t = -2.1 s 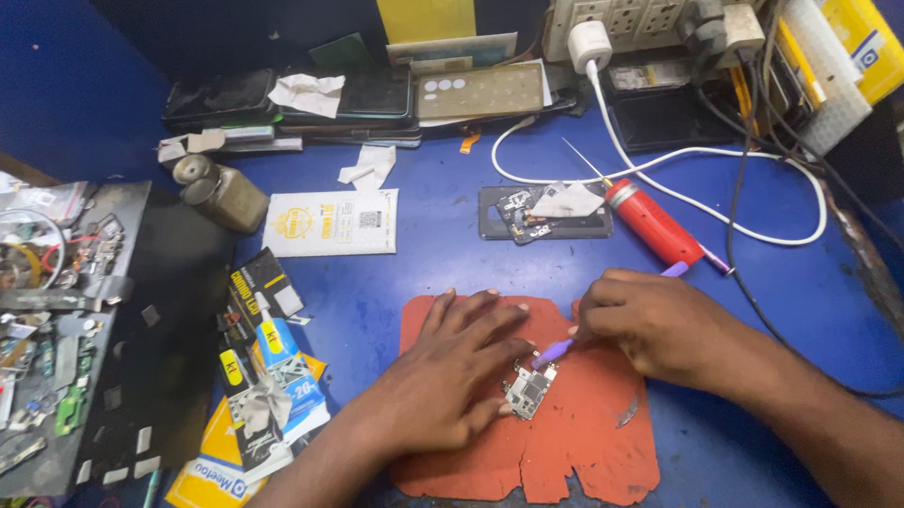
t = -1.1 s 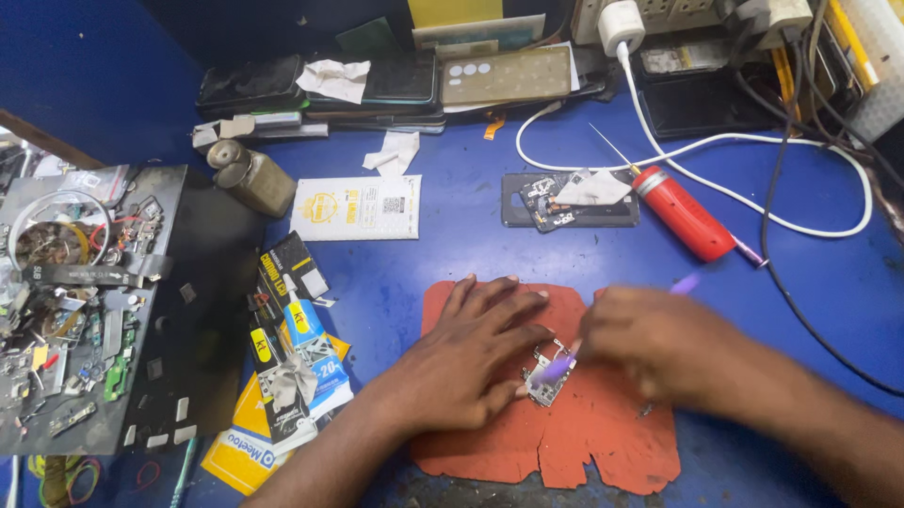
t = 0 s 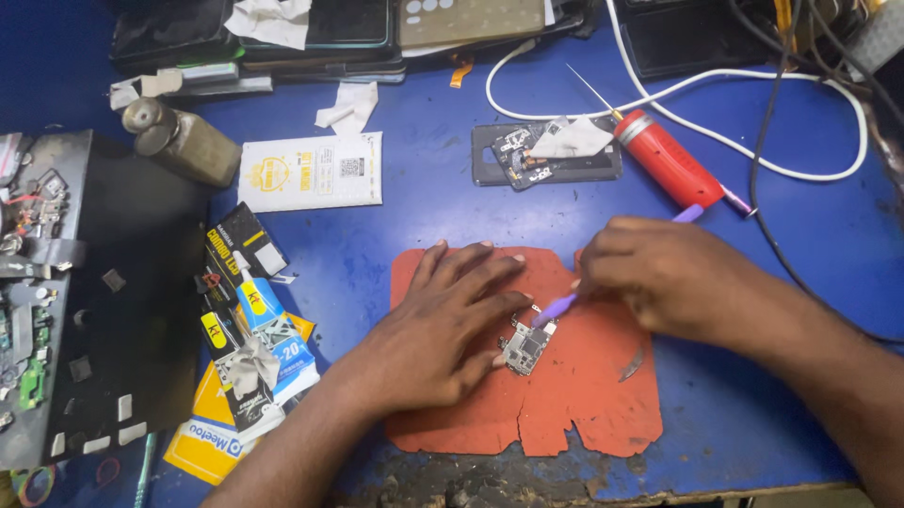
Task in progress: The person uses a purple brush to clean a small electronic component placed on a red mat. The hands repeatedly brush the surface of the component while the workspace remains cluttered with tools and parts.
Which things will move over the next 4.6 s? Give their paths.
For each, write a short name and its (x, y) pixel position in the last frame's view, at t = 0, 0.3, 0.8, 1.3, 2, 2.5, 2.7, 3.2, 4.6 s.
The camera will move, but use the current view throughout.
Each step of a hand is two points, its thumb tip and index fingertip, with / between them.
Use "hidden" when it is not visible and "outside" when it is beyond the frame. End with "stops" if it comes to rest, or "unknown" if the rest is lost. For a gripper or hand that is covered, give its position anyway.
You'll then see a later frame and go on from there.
purple brush: (562, 305) (562, 307) (534, 336) (551, 318) (533, 364) (558, 313) (565, 325) (538, 359) (546, 313)
right hand: (605, 307)/(582, 298) (620, 312)/(572, 299) (617, 327)/(588, 315) (624, 329)/(566, 311) (607, 338)/(555, 331) (622, 314)/(575, 305) (624, 319)/(585, 312) (601, 332)/(572, 330) (613, 328)/(570, 312)

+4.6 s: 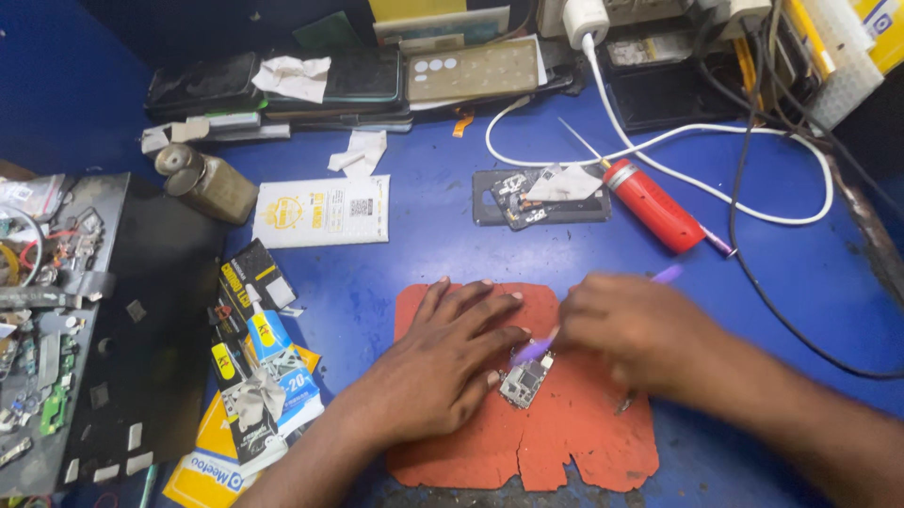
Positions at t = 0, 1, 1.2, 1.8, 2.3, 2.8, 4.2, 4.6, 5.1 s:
purple brush: (542, 347) (525, 397) (542, 355) (542, 363) (543, 352) (531, 391) (540, 369) (535, 386) (535, 376)
right hand: (607, 363)/(565, 347) (601, 382)/(546, 368) (604, 363)/(563, 347) (605, 380)/(557, 355) (602, 353)/(561, 348) (602, 375)/(555, 368) (607, 377)/(566, 357) (598, 373)/(557, 366) (596, 372)/(560, 360)

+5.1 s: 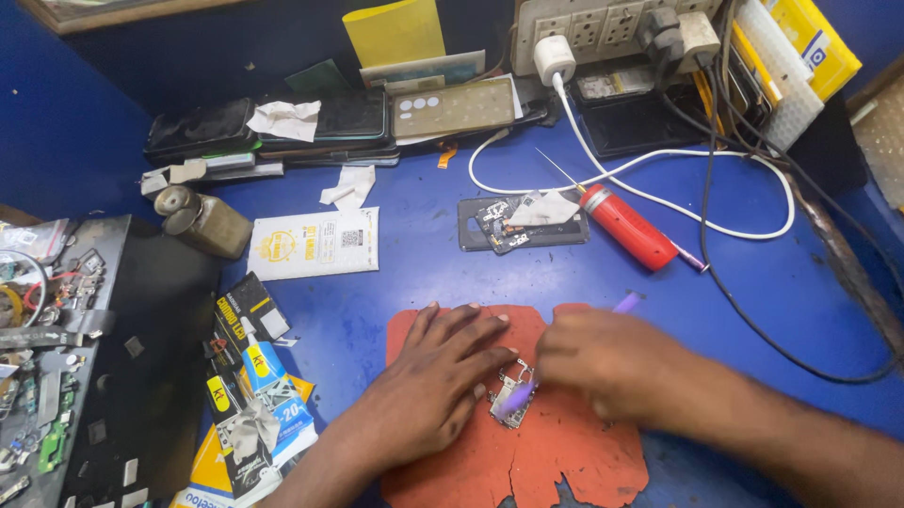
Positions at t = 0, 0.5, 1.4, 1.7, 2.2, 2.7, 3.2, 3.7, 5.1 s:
purple brush: (524, 394) (536, 364) (534, 361) (535, 363) (525, 391) (518, 401) (533, 362) (522, 398) (525, 386)
right hand: (583, 387)/(547, 377) (572, 368)/(553, 360) (575, 362)/(554, 357) (574, 363)/(554, 358) (586, 385)/(548, 379) (579, 384)/(542, 380) (578, 364)/(551, 360) (586, 391)/(545, 381) (591, 387)/(552, 375)

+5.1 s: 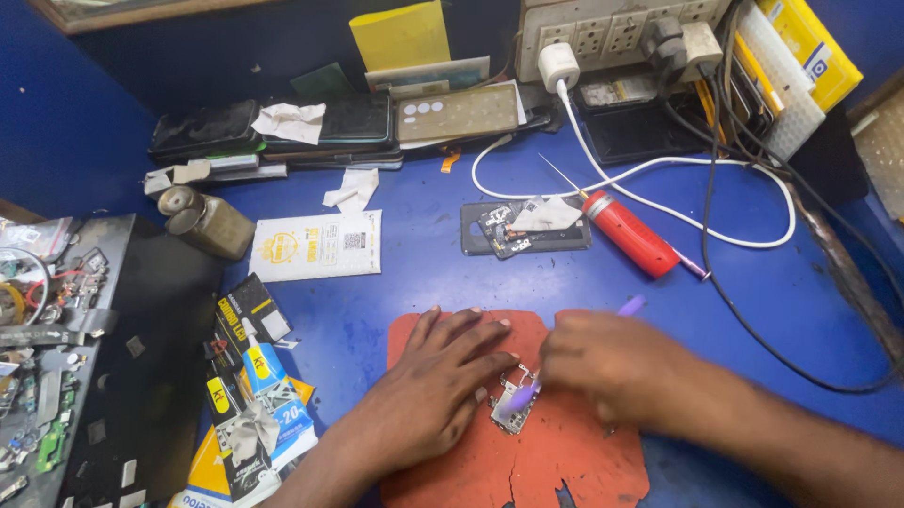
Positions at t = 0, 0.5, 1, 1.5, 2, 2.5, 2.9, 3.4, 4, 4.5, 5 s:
purple brush: (527, 394) (539, 374) (524, 410) (536, 368) (531, 387) (523, 403) (528, 396) (523, 396) (521, 408) (536, 369) (521, 407)
right hand: (593, 395)/(554, 383) (589, 374)/(557, 368) (586, 386)/(547, 382) (592, 376)/(554, 364) (595, 396)/(548, 377) (594, 392)/(552, 379) (591, 393)/(549, 383) (580, 378)/(549, 374) (580, 390)/(542, 386) (570, 376)/(550, 369) (585, 391)/(547, 389)

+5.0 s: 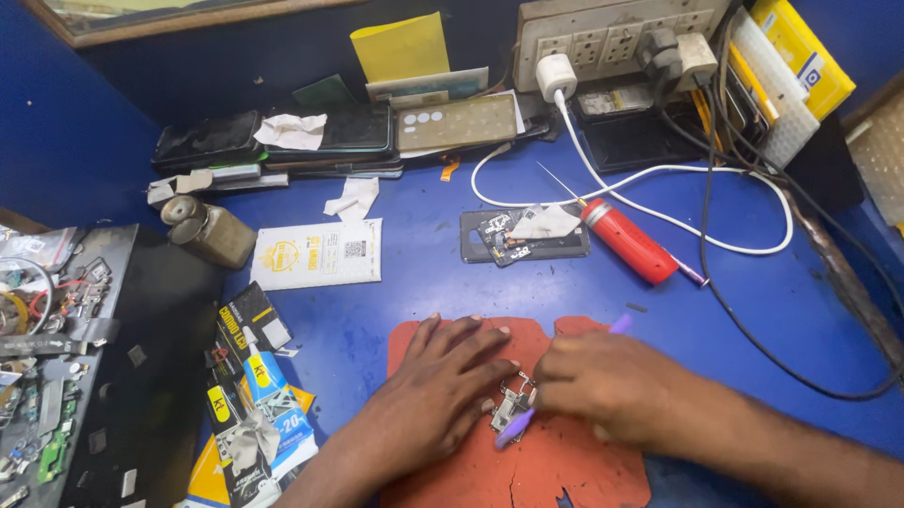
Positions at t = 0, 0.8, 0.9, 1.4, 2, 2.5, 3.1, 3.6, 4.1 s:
purple brush: (523, 419) (534, 382) (519, 423) (535, 379) (535, 379) (521, 422) (517, 425) (531, 388) (531, 399)
right hand: (587, 402)/(549, 401) (594, 394)/(549, 379) (575, 398)/(535, 396) (581, 379)/(549, 375) (571, 382)/(550, 377) (581, 403)/(542, 402) (572, 398)/(540, 396) (592, 403)/(547, 387) (597, 411)/(547, 394)

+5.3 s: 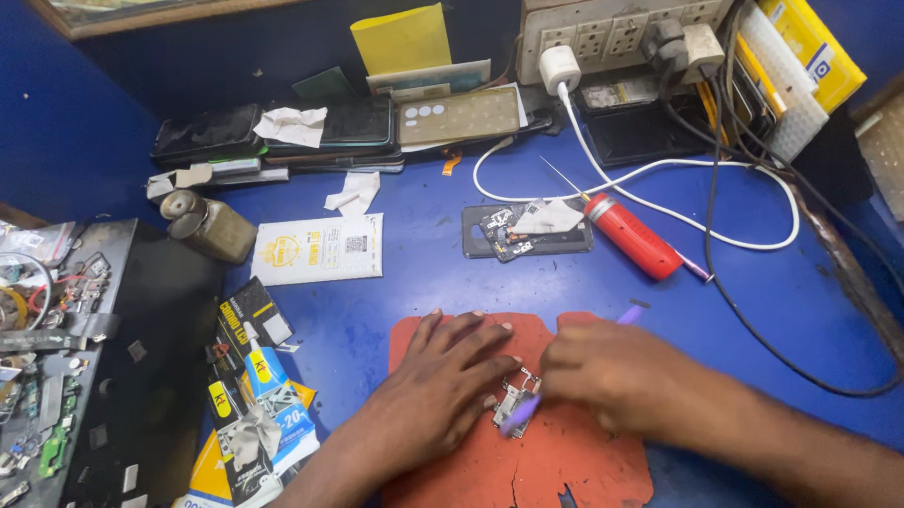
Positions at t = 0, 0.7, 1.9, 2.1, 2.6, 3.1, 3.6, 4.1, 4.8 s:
purple brush: (528, 406) (539, 376) (539, 379) (523, 420) (542, 374) (528, 416) (536, 385) (529, 389) (585, 292)
right hand: (592, 402)/(544, 395) (588, 376)/(559, 374) (603, 382)/(557, 376) (580, 391)/(545, 392) (585, 376)/(555, 372) (600, 407)/(554, 397) (597, 402)/(549, 379) (597, 396)/(541, 381) (619, 282)/(600, 283)

